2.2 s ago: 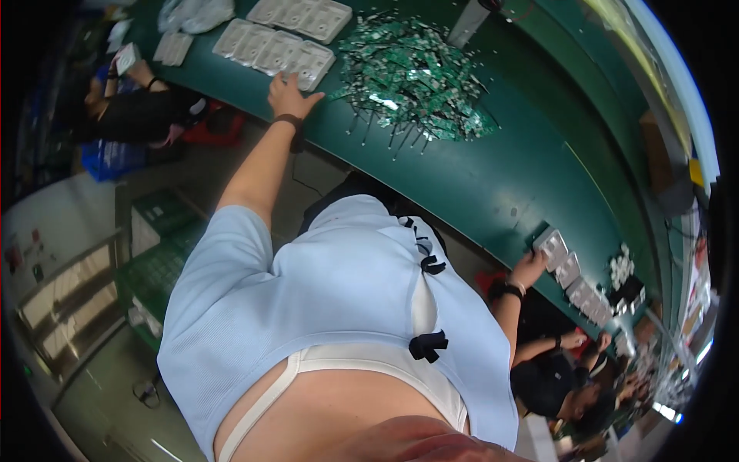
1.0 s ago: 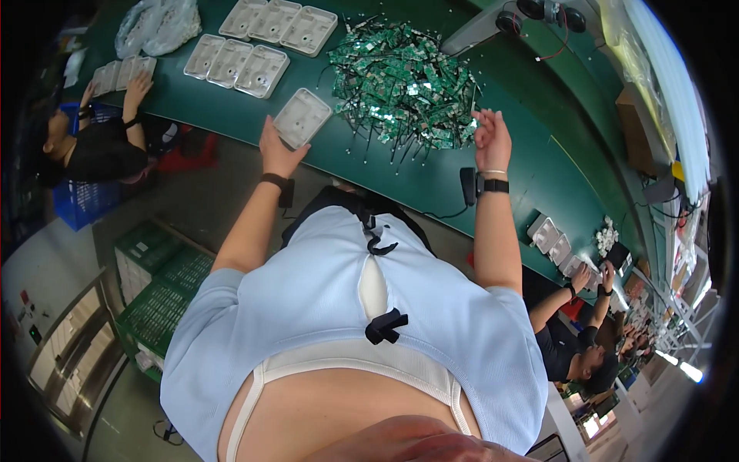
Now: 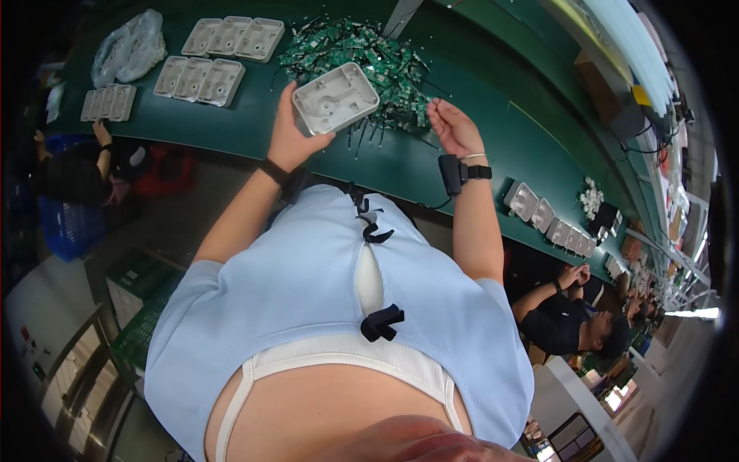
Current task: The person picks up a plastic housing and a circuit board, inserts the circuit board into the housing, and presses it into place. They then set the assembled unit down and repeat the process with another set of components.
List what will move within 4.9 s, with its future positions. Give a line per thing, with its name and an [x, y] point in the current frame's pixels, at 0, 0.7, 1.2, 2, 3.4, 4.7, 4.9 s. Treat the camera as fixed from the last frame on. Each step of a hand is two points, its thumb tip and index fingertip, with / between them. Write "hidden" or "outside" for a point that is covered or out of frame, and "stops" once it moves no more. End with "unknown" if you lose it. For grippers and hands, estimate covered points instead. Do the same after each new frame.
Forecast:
white plastic housing: [335, 98] [372, 99] [403, 113] [413, 128] [419, 135] [493, 182] [495, 183]
green circuit board with wire: [420, 109] [425, 114] [480, 124] [455, 128] [405, 165] [482, 198] [487, 195]
left hand: [330, 134]/[301, 86] [355, 130]/[324, 74] [378, 138]/[361, 70] [386, 150]/[377, 81] [388, 158]/[375, 91] [298, 122]/[276, 96] [230, 118]/[200, 109]
right hand: [444, 102]/[437, 98] [445, 100]/[440, 91] [405, 116]/[405, 106] [392, 124]/[392, 115] [409, 171]/[411, 159] [485, 200]/[484, 194] [486, 199]/[486, 193]

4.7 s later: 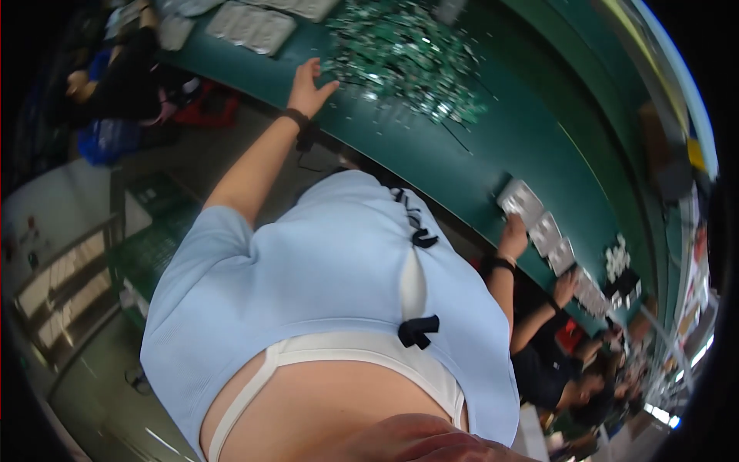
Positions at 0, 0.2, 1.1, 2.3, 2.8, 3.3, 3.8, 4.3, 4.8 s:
white plastic housing: [270, 32] [270, 32] [272, 57] [353, 70] [382, 87] [392, 101] [400, 112] [410, 121] [418, 131]
green circuit board with wire: hidden hidden [465, 125] [485, 125] [480, 133] [468, 141] [481, 130] [473, 156] [497, 140]
left hand: [338, 91]/[322, 62] [275, 74]/[248, 59] [295, 89]/[289, 81] [369, 112]/[350, 34] [384, 121]/[374, 48] [393, 121]/[387, 60] [402, 128]/[393, 62] [406, 135]/[403, 73] [408, 143]/[410, 79]
right hand: [509, 219]/[509, 213] [510, 219]/[512, 212] [457, 157]/[460, 154] [415, 102]/[417, 96] [417, 109]/[415, 104] [407, 111]/[408, 108] [411, 115]/[417, 110] [419, 119]/[423, 118] [418, 124]/[428, 124]

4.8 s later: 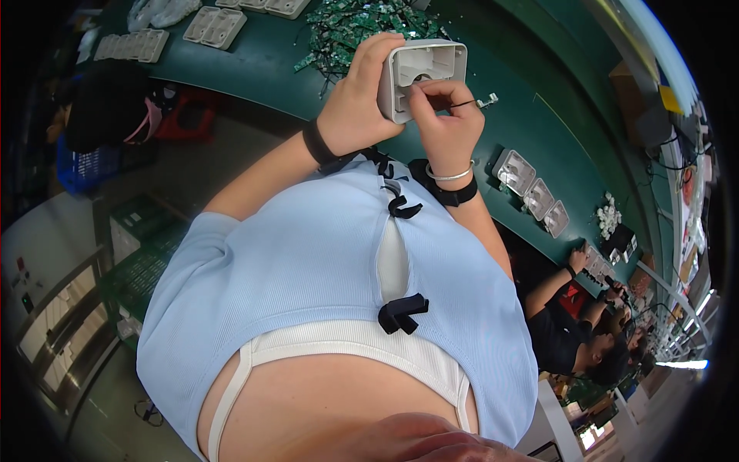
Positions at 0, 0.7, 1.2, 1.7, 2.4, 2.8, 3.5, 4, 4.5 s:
white plastic housing: [424, 79] [433, 90] [429, 90] [428, 88] [419, 93] [406, 83] [400, 75] [395, 76] [406, 81]
green circuit board with wire: [487, 102] [468, 113] [472, 108] [471, 109] [462, 114] [454, 104] [449, 97] [451, 74] [400, 117]
left hand: [404, 109]/[405, 43] [410, 113]/[420, 53] [409, 118]/[415, 51] [404, 118]/[415, 51] [399, 115]/[408, 51] [390, 114]/[396, 44] [381, 106]/[383, 38] [379, 107]/[368, 32] [385, 108]/[374, 38]
right hand: [412, 91]/[421, 89] [420, 95]/[425, 97] [417, 98]/[423, 97] [419, 100]/[424, 99] [410, 100]/[413, 96] [402, 100]/[404, 92] [428, 116]/[436, 106] [441, 102]/[448, 90] [408, 130]/[401, 119]

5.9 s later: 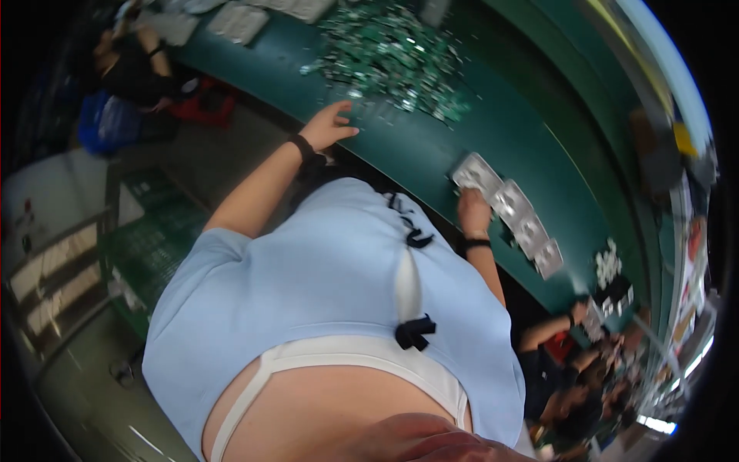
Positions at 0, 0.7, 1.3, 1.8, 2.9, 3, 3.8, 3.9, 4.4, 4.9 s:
white plastic housing: [477, 177] [491, 191] stops
white plastic housing: [248, 25] [249, 27] [248, 44] [243, 40] [273, 23] stops
green circuit board with wire: hidden hidden [354, 56] [369, 51] [369, 25] [369, 26] [357, 29] [348, 31] [347, 36] [337, 28]
left hand: [353, 133]/[347, 103] [263, 53]/[241, 37] [273, 77]/[261, 54] [277, 84]/[272, 51] [313, 71]/[293, 16] [313, 71]/[291, 16] [316, 71]/[288, 17] [319, 72]/[291, 20] [321, 72]/[291, 18] [314, 73]/[290, 19]
right hand: [462, 193]/[462, 192] [442, 182]/[445, 176] [344, 59]/[357, 55] [379, 48]/[378, 45] [329, 50]/[332, 43] [329, 51]/[332, 44] [323, 52]/[325, 45] [316, 56]/[317, 49] [318, 57]/[318, 50] [340, 39]/[345, 29]

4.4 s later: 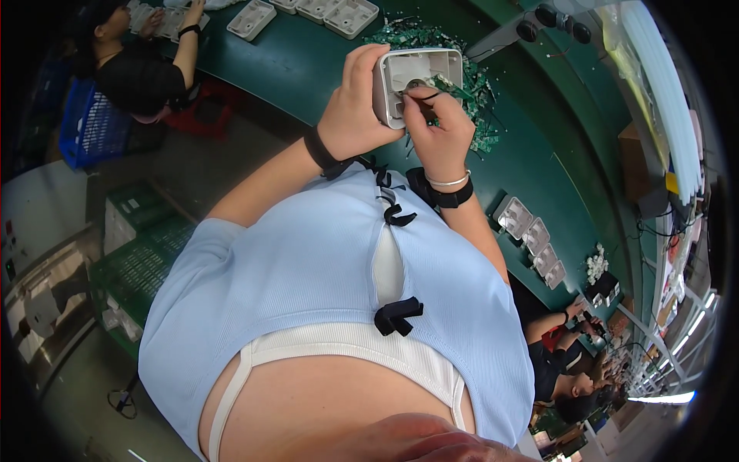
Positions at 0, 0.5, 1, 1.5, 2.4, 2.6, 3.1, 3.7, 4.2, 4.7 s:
white plastic housing: [419, 85] [413, 80] [407, 84] [398, 80] [341, 58] [366, 81] [469, 180] [496, 210] [521, 229] [522, 233]
white plastic housing: [251, 20] [251, 20] [251, 20] [251, 20] [251, 20] [251, 20] [268, 25] [313, 89] [347, 111] [368, 125]
green circuit board with wire: [447, 87] [437, 74] [427, 89] [407, 120] [352, 106] [374, 130] [459, 201] hidden hidden hidden
left hand: [407, 118]/[389, 49] [395, 115]/[381, 46] [387, 115]/[381, 53] [386, 116]/[371, 51] [347, 103]/[338, 48] [311, 69]/[300, 34] [270, 43]/[254, 24] [302, 112]/[291, 77] [332, 137]/[320, 93] [342, 152]/[336, 99]
right hand: [408, 101]/[410, 93] [440, 89]/[447, 79] [428, 103]/[432, 91] [412, 128]/[407, 113] [361, 106]/[356, 99] [382, 127]/[378, 121] [458, 205]/[458, 199] [481, 224]/[478, 221] [511, 238]/[513, 231] [476, 111]/[475, 117]

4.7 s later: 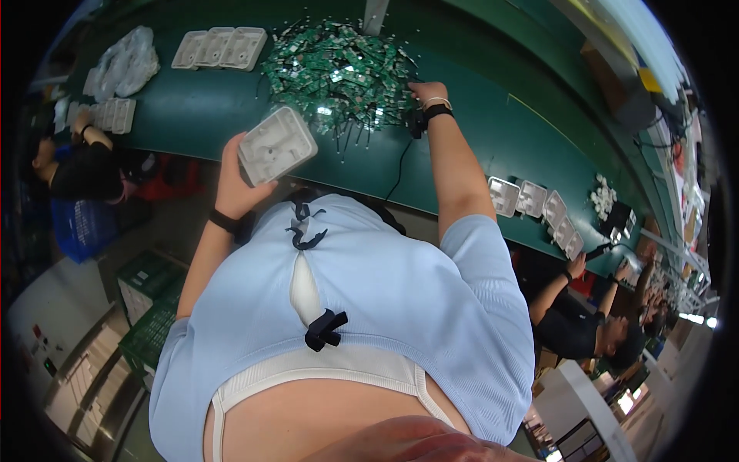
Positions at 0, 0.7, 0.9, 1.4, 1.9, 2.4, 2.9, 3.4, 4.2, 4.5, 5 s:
white plastic housing: [276, 146] [292, 103] [311, 89] [307, 100] [288, 118] [277, 129] [283, 120] [295, 113] [452, 192] [477, 195] [502, 199]
white plastic housing: [244, 47] [244, 47] [244, 47] [244, 47] [244, 47] [244, 47] [244, 47] [244, 47] [279, 31] [269, 33] [254, 89]
white plastic housing: [214, 47] [214, 47] [214, 47] [214, 47] [214, 47] [214, 47] [214, 47] [214, 47] [214, 47] [231, 33] [222, 94]
green circuit board with wire: [406, 88] [427, 103] [479, 94] [424, 81] [371, 71] [377, 94] [323, 149] [320, 142] [440, 205] [465, 209] hidden
left hand: [268, 180]/[243, 132] [295, 138]/[266, 76] [316, 126]/[292, 54] [324, 134]/[306, 54] [314, 145]/[291, 71] [302, 148]/[281, 80] [305, 142]/[274, 78] [313, 137]/[287, 75] [286, 56]/[262, 35] [274, 58]/[252, 43] [262, 115]/[240, 103]
right hand: [410, 86]/[413, 92] [452, 104]/[447, 100] [449, 97]/[441, 90] [353, 109]/[353, 98] [333, 122]/[333, 111] [365, 103]/[375, 89] [332, 153]/[331, 142] [322, 136]/[323, 126] [441, 204]/[441, 202] [466, 206]/[467, 203] [492, 212]/[492, 209]

